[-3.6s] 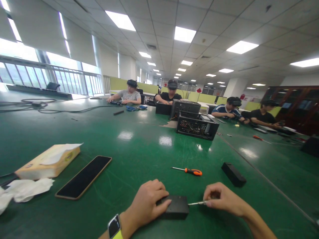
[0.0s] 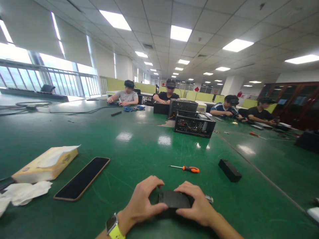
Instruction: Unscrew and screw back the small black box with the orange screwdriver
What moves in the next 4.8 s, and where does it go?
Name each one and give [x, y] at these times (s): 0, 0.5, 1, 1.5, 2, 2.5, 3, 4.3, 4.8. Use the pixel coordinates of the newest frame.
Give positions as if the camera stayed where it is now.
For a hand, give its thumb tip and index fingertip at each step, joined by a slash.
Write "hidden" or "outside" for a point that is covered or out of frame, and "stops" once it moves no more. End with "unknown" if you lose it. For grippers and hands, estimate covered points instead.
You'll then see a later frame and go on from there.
small black box: [175, 200] [216, 168] [215, 170] [215, 170] [218, 165] [219, 168] stops
small black box: [230, 171] [230, 171] [230, 171] [230, 171] [230, 171] [235, 167] [169, 204] [168, 224] outside
orange and black screwdriver: [187, 169] [187, 169] [187, 169] [187, 169] [187, 169] [187, 169] [187, 169] [187, 169] [196, 165]
left hand: [170, 207]/[165, 188] [162, 189]/[162, 182] [163, 189]/[162, 185] [164, 190]/[163, 188] [163, 191]/[163, 190] [163, 191]/[164, 190] [171, 216]/[170, 193] [162, 208]/[161, 194] [164, 209]/[163, 196]
right hand: [176, 215]/[173, 195] [214, 168]/[220, 166] [217, 168]/[218, 166] [215, 171]/[216, 165] [218, 163]/[221, 161] [232, 167]/[239, 167] [172, 219]/[170, 194] [197, 173]/[198, 165] [204, 166]/[204, 163]

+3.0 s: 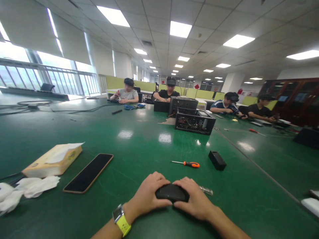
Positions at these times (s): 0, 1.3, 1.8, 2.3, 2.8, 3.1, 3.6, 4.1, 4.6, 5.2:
small black box: [172, 193] [172, 208] [174, 217] [179, 228] [183, 225] [184, 225] [185, 222] [183, 223] [181, 217] [179, 212]
orange and black screwdriver: [187, 163] [187, 163] [196, 161] [215, 182] [200, 181] [202, 184] [201, 185] [199, 184] [190, 179] [199, 181]
left hand: [173, 207]/[172, 187] [164, 201]/[163, 187] [166, 201]/[165, 189] [169, 208]/[168, 196] [172, 208]/[171, 196] [172, 207]/[171, 196] [172, 207]/[171, 195] [173, 208]/[172, 196] [172, 211]/[170, 196] [171, 212]/[170, 193]
right hand: [174, 211]/[171, 188] [198, 169]/[198, 161] [204, 162]/[204, 159] [222, 155]/[218, 159] [199, 148]/[205, 159] [200, 152]/[206, 164] [198, 153]/[204, 164] [196, 153]/[202, 164] [180, 154]/[183, 165] [198, 170]/[198, 172]

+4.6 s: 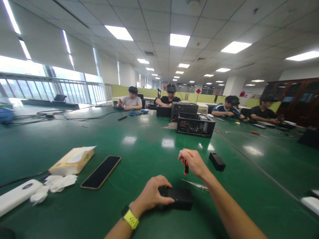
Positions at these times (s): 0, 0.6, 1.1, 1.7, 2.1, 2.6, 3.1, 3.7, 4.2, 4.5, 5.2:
orange and black screwdriver: [186, 171] [194, 173] [191, 172] [191, 173] [190, 172] [191, 172] [192, 173] [184, 178] [183, 180] stops
right hand: [180, 152]/[183, 163] [195, 166]/[196, 168] [195, 165]/[191, 160] [194, 165]/[193, 162] [192, 165]/[190, 161] [195, 165]/[192, 162] [194, 166]/[192, 162] [188, 170]/[190, 170] [188, 176]/[184, 171] [184, 177]/[188, 173] [185, 176]/[201, 177]

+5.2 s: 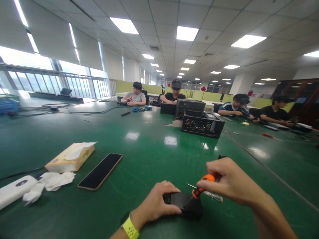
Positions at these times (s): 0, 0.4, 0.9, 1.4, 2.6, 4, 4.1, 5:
small black box: [185, 204] [185, 206] [187, 205] [186, 203] [186, 203] [215, 173] [232, 164] [246, 171]
orange and black screwdriver: [197, 191] [202, 166] [201, 179] stops
clear tester screwdriver: [207, 193] [207, 193] [207, 193] [211, 192] [213, 203] [216, 203] stops
left hand: [185, 218]/[182, 197] [184, 216]/[182, 196] [184, 218]/[182, 196] [184, 215]/[182, 195] [181, 211]/[182, 194] [175, 188]/[176, 178] [176, 189]/[176, 180] [175, 189]/[176, 184]
right hand: [197, 185]/[216, 188] [213, 171]/[212, 168] [210, 185]/[210, 183] [217, 199]/[218, 202] [222, 212]/[222, 212] [221, 177]/[220, 172] [238, 168]/[239, 167] [233, 165]/[238, 166]

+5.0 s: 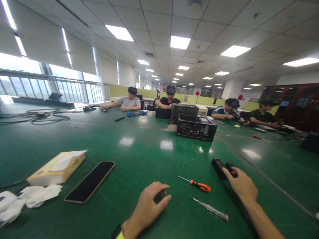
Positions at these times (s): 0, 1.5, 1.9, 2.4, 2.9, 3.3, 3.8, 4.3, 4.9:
small black box: [221, 169] [179, 210] [180, 209] [180, 209] [180, 209] [179, 209] [178, 206] stops
orange and black screwdriver: [195, 184] [195, 184] [195, 184] [195, 184] [195, 184] [195, 184] [196, 183] [207, 182] [207, 185]
left hand: [169, 196]/[170, 191] [177, 220]/[176, 201] [177, 216]/[176, 202] [178, 217]/[177, 202] [176, 218]/[176, 202] [175, 219]/[175, 203] [173, 213]/[172, 199] [174, 214]/[173, 200] [176, 213]/[175, 196]
right hand: [225, 168]/[230, 169] [193, 225]/[185, 201] [191, 220]/[184, 201] [192, 220]/[184, 199] [191, 221]/[185, 200] [191, 214]/[187, 197] [202, 188]/[202, 186] [215, 175]/[211, 176] [215, 179]/[212, 179]

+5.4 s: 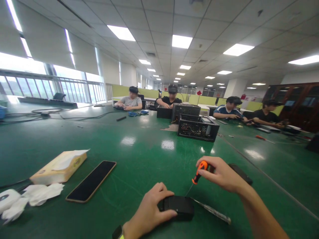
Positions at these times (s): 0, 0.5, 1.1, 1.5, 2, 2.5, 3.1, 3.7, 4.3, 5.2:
orange and black screwdriver: [196, 179] [203, 178] [194, 186] [195, 187] [195, 187] [194, 190] [198, 181] stops
clear tester screwdriver: [211, 210] [211, 210] [211, 210] [211, 210] [211, 210] [211, 210] [211, 210] [209, 204] [202, 206] [199, 208]
right hand: [198, 170]/[199, 172] [206, 171]/[205, 172] [197, 176]/[198, 179] [198, 177]/[199, 180] [199, 180]/[198, 179] [200, 186]/[199, 182] [206, 187]/[205, 182] [216, 213]/[217, 211] [203, 208]/[208, 208] [201, 210]/[207, 214]

